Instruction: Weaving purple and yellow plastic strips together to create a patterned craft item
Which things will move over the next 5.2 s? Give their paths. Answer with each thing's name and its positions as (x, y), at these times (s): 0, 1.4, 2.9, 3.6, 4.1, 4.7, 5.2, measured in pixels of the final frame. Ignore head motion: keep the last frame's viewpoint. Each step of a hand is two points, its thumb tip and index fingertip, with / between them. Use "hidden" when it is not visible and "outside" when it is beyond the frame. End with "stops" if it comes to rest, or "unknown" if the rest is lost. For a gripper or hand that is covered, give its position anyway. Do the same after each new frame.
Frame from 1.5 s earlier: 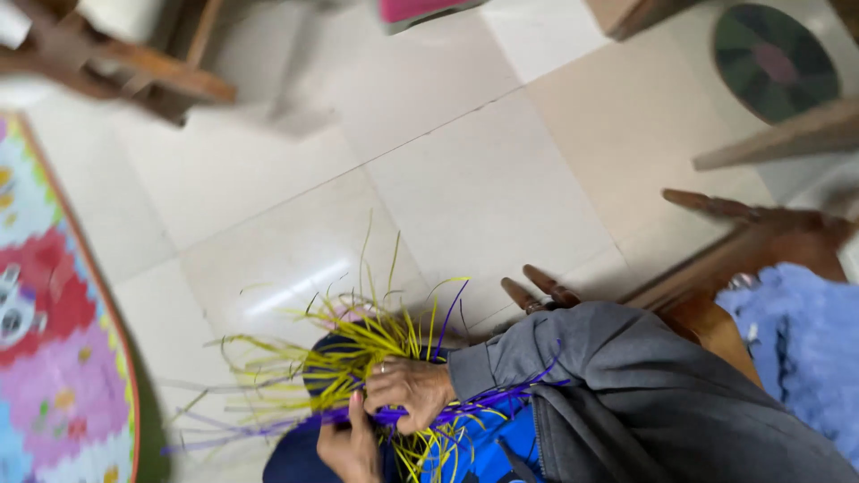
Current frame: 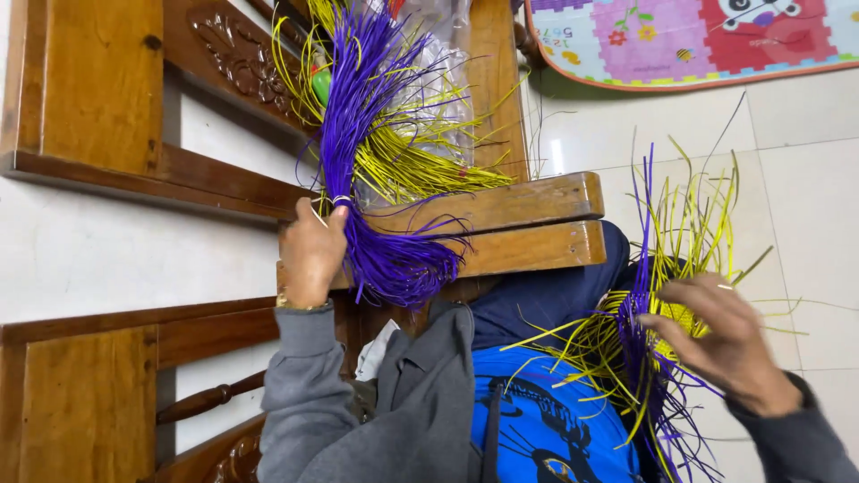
bundle of purple strips: (344, 204) (376, 181) (398, 176) stops
single purple strip: hidden hidden (654, 320) (716, 334) (566, 240) outside (650, 305)
left hand: (344, 210)/(309, 202) (409, 202)/(385, 180) (631, 336)/(650, 330) (567, 358)/(583, 357) (550, 264)/(565, 263) (668, 320)/(671, 315) (643, 262)/(658, 270)
right hand: (645, 325)/(658, 304) (668, 305)/(659, 302) (659, 336)/(657, 317) outside outside (658, 323)/(652, 320) (687, 336)/(686, 328)

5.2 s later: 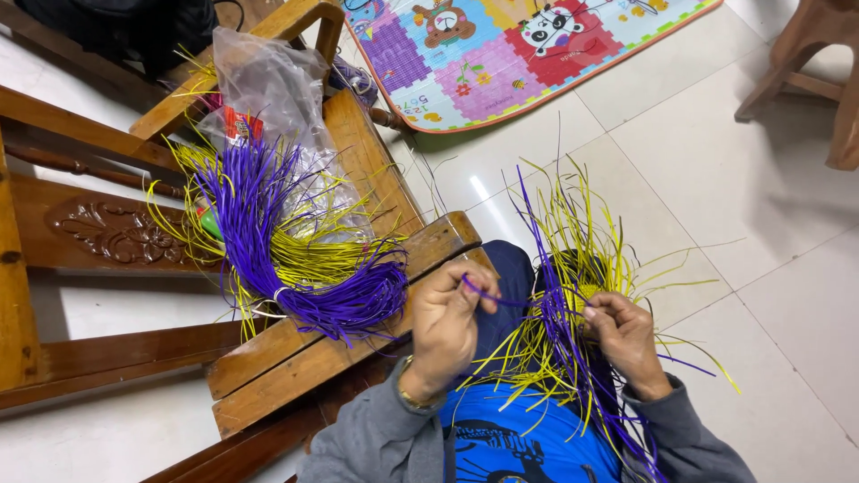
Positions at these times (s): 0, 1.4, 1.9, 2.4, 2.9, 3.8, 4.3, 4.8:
single purple strip: (530, 306) (557, 352) (528, 305) (584, 333) (583, 334) (620, 331) (616, 293) (605, 265)
left hand: (478, 282)/(491, 284) (497, 321)/(502, 315) (354, 272)/(357, 261) (577, 365)/(588, 346) (564, 359)/(567, 354) (548, 354)/(558, 348) (554, 312)/(567, 310) (544, 305)/(551, 306)
right hand: (589, 314)/(584, 308) (618, 359)/(615, 346) (693, 341)/(688, 336) (592, 349)/(588, 335) (586, 355)/(581, 339) (778, 303)/(761, 298) (646, 306)/(656, 297) (561, 354)/(579, 332)

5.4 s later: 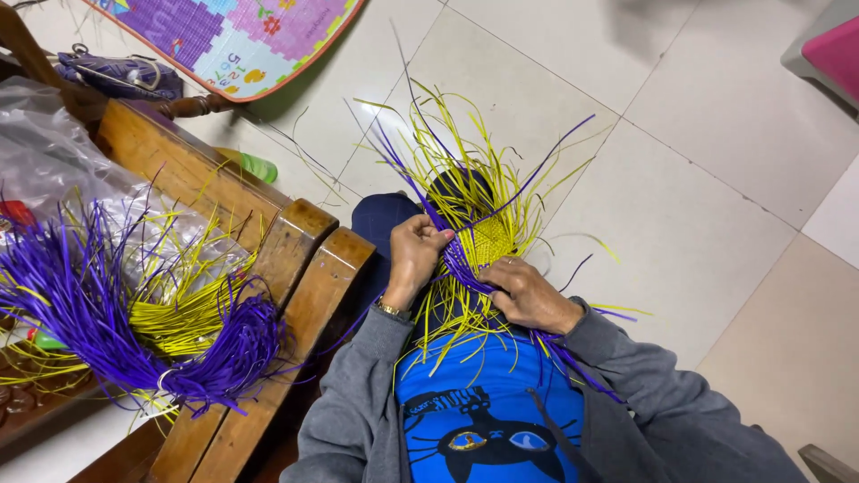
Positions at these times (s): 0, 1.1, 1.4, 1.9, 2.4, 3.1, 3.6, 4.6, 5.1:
purple and yellow woven piece: (475, 250) (471, 259) (470, 264) (473, 268) (470, 264) (459, 271) (452, 275) (464, 270) (467, 272)
single purple strip: (507, 204) (524, 208) (518, 196) (523, 188) hidden hidden hidden (472, 251) (475, 252)
left hand: (451, 235)/(440, 227) (465, 237)/(457, 239) (461, 242)/(454, 246) stops
right hand: (495, 292)/(476, 276) (475, 257)/(474, 258) (477, 242)/(472, 242) (481, 230)/(477, 227) (481, 245)/(481, 248) (457, 258)/(453, 254) (458, 267)/(445, 265) (474, 246)/(464, 248) (479, 244)/(468, 246)

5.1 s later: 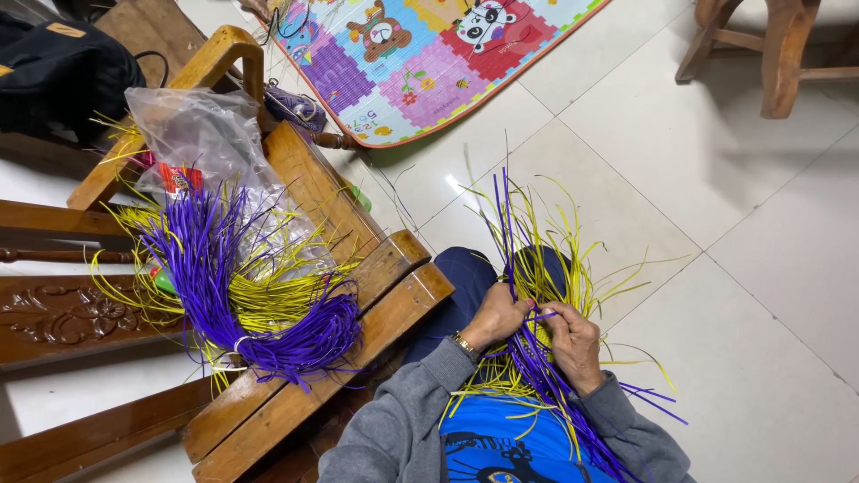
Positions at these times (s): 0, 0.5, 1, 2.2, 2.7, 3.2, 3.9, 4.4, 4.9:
single purple strip: (545, 317) (614, 307) (628, 291) hidden hidden hidden hidden hidden hidden
left hand: (530, 303)/(525, 311) (529, 303)/(526, 311) (532, 304)/(533, 308) (539, 299)/(520, 295) (536, 287)/(544, 286) (538, 289)/(550, 289) (541, 289)/(543, 290) (560, 304)/(551, 301) (527, 301)/(521, 302)
right hand: (552, 310)/(542, 309) (671, 302)/(668, 307) (649, 304)/(660, 307) (543, 309)/(548, 309) (553, 307)/(554, 308) (553, 309)/(554, 312) (554, 310)/(555, 313) (558, 309)/(556, 312) (556, 310)/(552, 303)

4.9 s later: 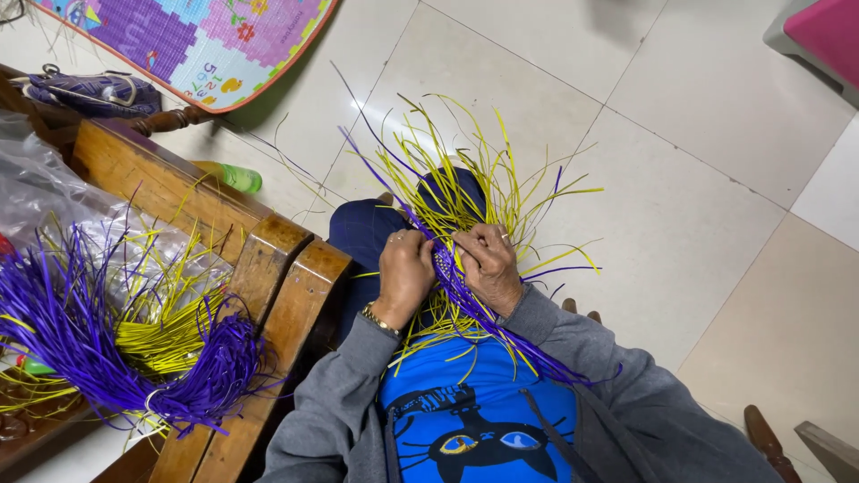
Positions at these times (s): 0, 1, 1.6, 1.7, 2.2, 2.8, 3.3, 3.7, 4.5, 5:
left hand: (432, 243)/(427, 247) (429, 285)/(426, 274) (437, 252)/(436, 267) (439, 245)/(437, 266) (450, 225)/(441, 235) (444, 242)/(438, 239) (450, 241)/(446, 243) (451, 240)/(451, 240) (454, 242)/(455, 238) (457, 245)/(457, 243)

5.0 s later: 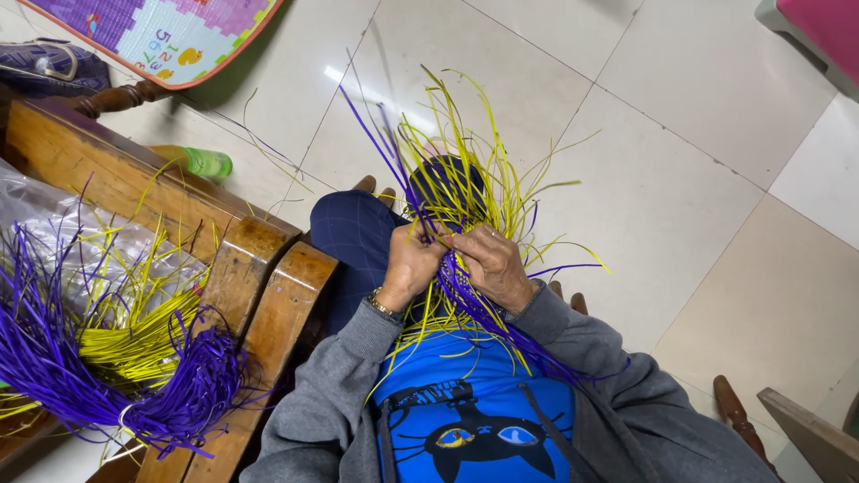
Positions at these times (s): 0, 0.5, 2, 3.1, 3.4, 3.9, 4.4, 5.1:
purple and yellow woven piece: (455, 271) (462, 266) (463, 267) (482, 255) (468, 261) (468, 264) (467, 268) (472, 270)
right hand: (458, 245)/(448, 239) (468, 234)/(457, 233) (465, 252)/(461, 253) (528, 239)/(519, 233) (469, 237)/(461, 207) (467, 240)/(466, 212) (471, 241)/(449, 226) (458, 239)/(447, 230)

